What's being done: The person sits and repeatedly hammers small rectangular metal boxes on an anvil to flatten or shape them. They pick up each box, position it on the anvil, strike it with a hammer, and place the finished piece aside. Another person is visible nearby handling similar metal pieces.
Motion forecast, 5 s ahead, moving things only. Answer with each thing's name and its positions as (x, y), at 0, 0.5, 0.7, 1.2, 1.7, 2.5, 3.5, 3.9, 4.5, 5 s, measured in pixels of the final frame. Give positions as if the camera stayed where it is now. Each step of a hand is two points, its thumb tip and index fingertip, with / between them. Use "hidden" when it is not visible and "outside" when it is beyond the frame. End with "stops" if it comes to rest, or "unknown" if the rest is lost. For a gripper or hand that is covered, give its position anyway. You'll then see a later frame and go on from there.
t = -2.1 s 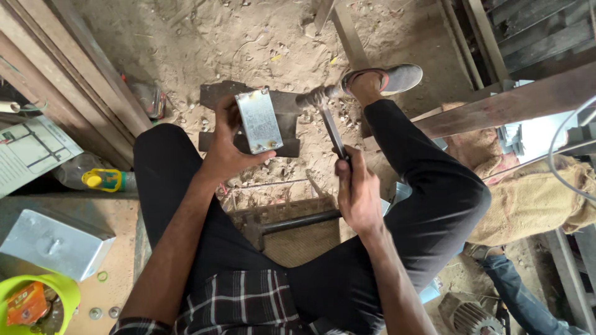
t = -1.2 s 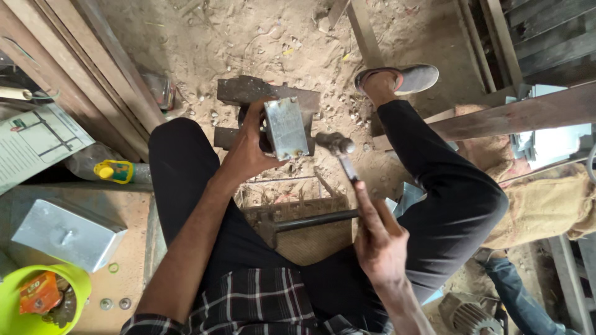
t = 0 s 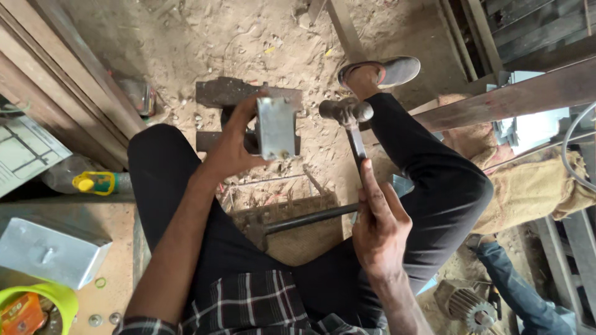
open rectangular galvanized metal box: (276, 128) (271, 121) (273, 123) (274, 122) (272, 120) (273, 120) (260, 123) (273, 141) (267, 138) (295, 134)
small ball-peen hammer: (357, 147) (349, 167) (341, 153) (329, 143) (335, 125) (314, 152) (366, 165) (380, 165) (366, 165) (366, 148)
left hand: (278, 165)/(263, 96) (275, 156)/(252, 83) (277, 155)/(255, 84) (274, 154)/(255, 84) (276, 155)/(253, 83) (273, 158)/(252, 83) (282, 150)/(275, 116) (273, 159)/(282, 123) (275, 169)/(269, 173) (266, 168)/(211, 107)
right hand: (365, 191)/(370, 162) (360, 204)/(358, 177) (353, 199)/(350, 166) (339, 180)/(338, 152) (345, 171)/(347, 143) (341, 200)/(336, 167) (359, 188)/(371, 167) (369, 188)/(385, 167) (357, 185)/(348, 177) (340, 163)/(342, 155)

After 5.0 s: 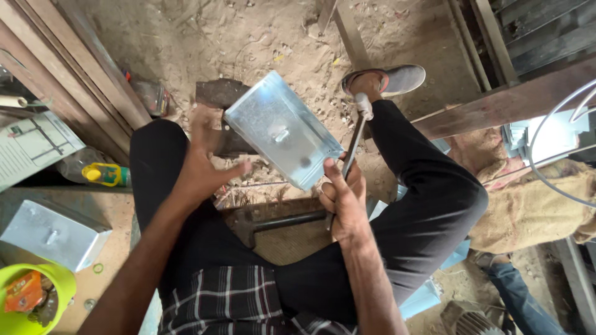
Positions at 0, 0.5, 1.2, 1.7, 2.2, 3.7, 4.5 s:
open rectangular galvanized metal box: (283, 132) (246, 95) (230, 109) stops
small ball-peen hammer: (353, 149) (330, 110) (274, 142) (274, 150) (273, 146) (273, 134) (281, 124)
left hand: (255, 165)/(206, 104) (244, 139)/(234, 48) (241, 148)/(229, 71) stops
right hand: (325, 161)/(332, 156) (319, 124)/(321, 122) (300, 164)/(277, 140) (301, 169)/(277, 146) (302, 166)/(278, 142) (297, 151)/(287, 127) (298, 142)/(292, 120)

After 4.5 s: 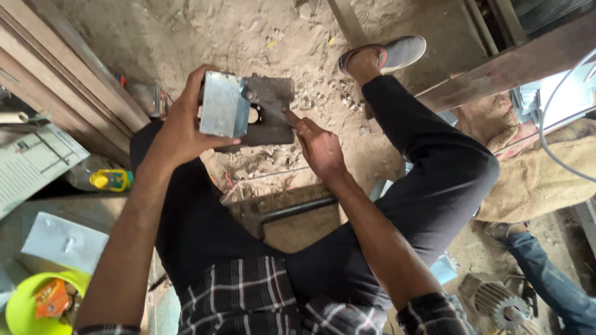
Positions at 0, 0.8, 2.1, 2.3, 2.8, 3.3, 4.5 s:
open rectangular galvanized metal box: (224, 105) (212, 103) (228, 105) (233, 105) stops
small ball-peen hammer: (278, 113) (316, 103) (306, 115) (304, 118) (328, 145) (333, 158) (313, 112)
left hand: (240, 143)/(216, 67) (184, 98)/(223, 90) (217, 105)/(219, 86) (225, 105)/(217, 79) (227, 102)/(210, 70) (227, 104)/(213, 73) (227, 103)/(216, 71)
right hand: (297, 129)/(289, 108) (324, 124)/(324, 104) (311, 134)/(307, 138) (308, 135)/(304, 138) (331, 160)/(332, 152) (325, 161)/(331, 150) (317, 130)/(320, 126)

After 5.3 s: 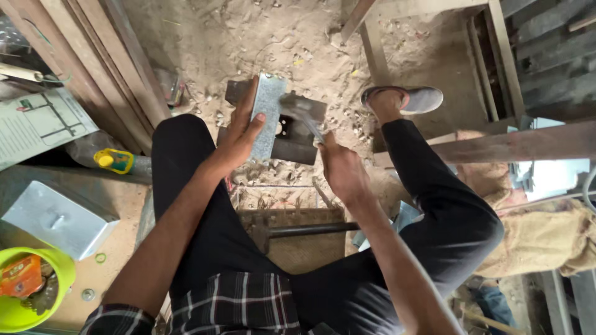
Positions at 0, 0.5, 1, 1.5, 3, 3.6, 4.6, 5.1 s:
open rectangular galvanized metal box: (266, 117) (266, 117) (255, 112) (237, 101) (260, 113) (247, 107) (243, 103) (240, 102)
small ball-peen hammer: (313, 128) (337, 117) (337, 137) (331, 138) (326, 148) (323, 143) (314, 146) (315, 146)
left hand: (262, 114)/(255, 80) (262, 115)/(255, 82) (233, 108)/(247, 92) (199, 91)/(245, 86) (255, 112)/(253, 93) (223, 102)/(246, 100) (208, 92)/(261, 85) (204, 91)/(257, 83)
right hand: (328, 145)/(335, 139) (333, 145)/(345, 124) (336, 153)/(340, 151) (330, 155)/(334, 152) (330, 163)/(333, 154) (329, 156)/(335, 139) (315, 158)/(315, 145) (315, 159)/(316, 144)

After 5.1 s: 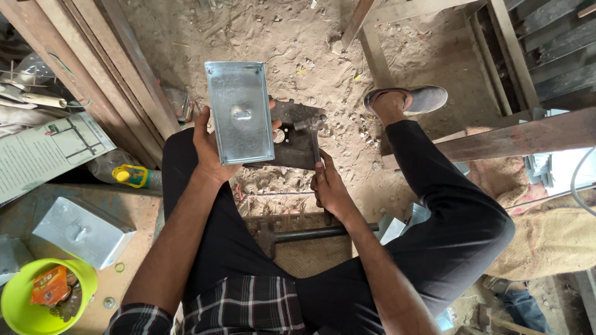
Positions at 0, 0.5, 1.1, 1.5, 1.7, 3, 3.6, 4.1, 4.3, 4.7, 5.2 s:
open rectangular galvanized metal box: (240, 113) (237, 112) (239, 111) (241, 111) (242, 111) (266, 120) (263, 129) (272, 129) stops
small ball-peen hammer: (317, 151) (317, 151) (317, 151) (317, 152) (316, 152) (316, 150) (327, 147) (312, 188) (324, 187) (309, 169) (317, 127)
left hand: (205, 105)/(256, 94) (202, 105)/(253, 93) (206, 105)/(255, 94) (207, 106)/(257, 96) (210, 107)/(257, 96) (268, 128)/(269, 130) (234, 146)/(250, 122) (265, 129)/(255, 104) stops
right hand: (317, 163)/(318, 149) (317, 163)/(318, 149) (317, 163)/(319, 149) (317, 164)/(319, 149) (317, 164)/(318, 149) (315, 164)/(318, 151) (332, 162)/(330, 156) (323, 200)/(330, 195) (334, 201)/(340, 196) (320, 185)/(326, 183) (323, 148)/(329, 150)

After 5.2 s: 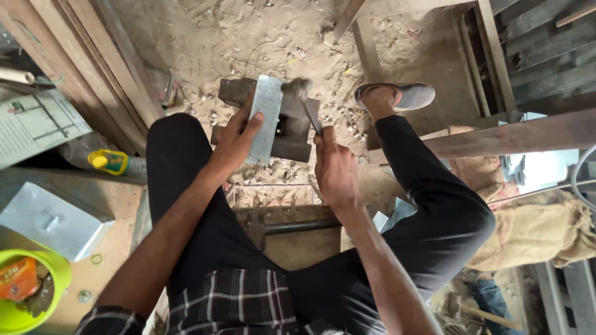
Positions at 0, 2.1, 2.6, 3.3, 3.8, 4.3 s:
open rectangular galvanized metal box: (264, 120) hidden hidden (300, 124) (273, 103) (276, 102)
small ball-peen hammer: (312, 118) (300, 133) (296, 131) (308, 140) (332, 118) (325, 115)
right hand: (317, 140)/(322, 143) (300, 144)/(299, 139) (296, 146)/(292, 147) (309, 148)/(309, 144) (336, 148)/(340, 118) (336, 149)/(331, 118)

